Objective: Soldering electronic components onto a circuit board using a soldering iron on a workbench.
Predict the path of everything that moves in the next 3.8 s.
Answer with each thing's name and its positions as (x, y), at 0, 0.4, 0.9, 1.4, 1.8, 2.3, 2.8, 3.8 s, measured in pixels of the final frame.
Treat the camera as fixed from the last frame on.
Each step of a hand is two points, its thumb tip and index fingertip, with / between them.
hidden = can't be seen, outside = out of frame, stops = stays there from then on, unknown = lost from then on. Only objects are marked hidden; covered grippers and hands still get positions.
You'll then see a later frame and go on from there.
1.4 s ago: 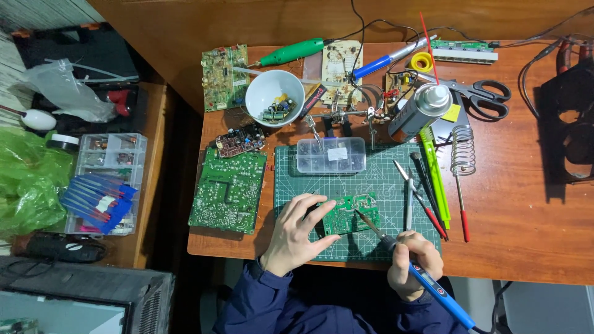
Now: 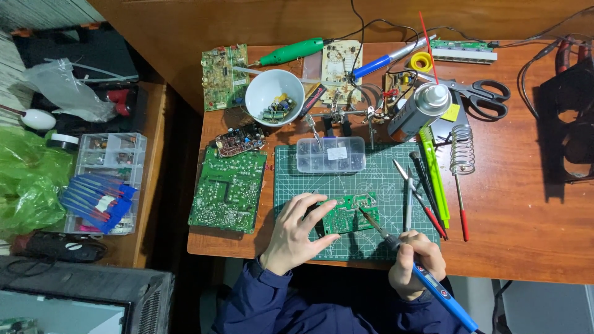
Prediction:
blue soldering iron: (421, 273) (423, 274) (418, 272) (418, 273) (420, 274) (419, 271) (421, 273) (435, 261)
right hand: (407, 245)/(405, 250) (408, 246)/(405, 251) (401, 244)/(401, 249) (403, 245)/(402, 250) (408, 248)/(406, 254) (403, 243)/(403, 249) (410, 248)/(409, 254) (415, 244)/(415, 233)

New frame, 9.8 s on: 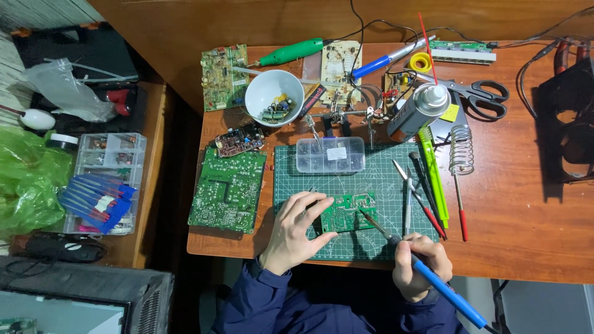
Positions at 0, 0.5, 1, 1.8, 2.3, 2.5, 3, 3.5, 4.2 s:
blue soldering iron: (424, 270) (422, 269) (422, 276) (415, 269) (413, 271) stops
right hand: (405, 242)/(408, 249) (401, 241)/(405, 250) (404, 248)/(407, 255) (395, 241)/(399, 250) (394, 242)/(398, 252) (391, 243)/(396, 251) (391, 244)/(395, 253) (394, 244)/(399, 253) (387, 242)/(392, 249)

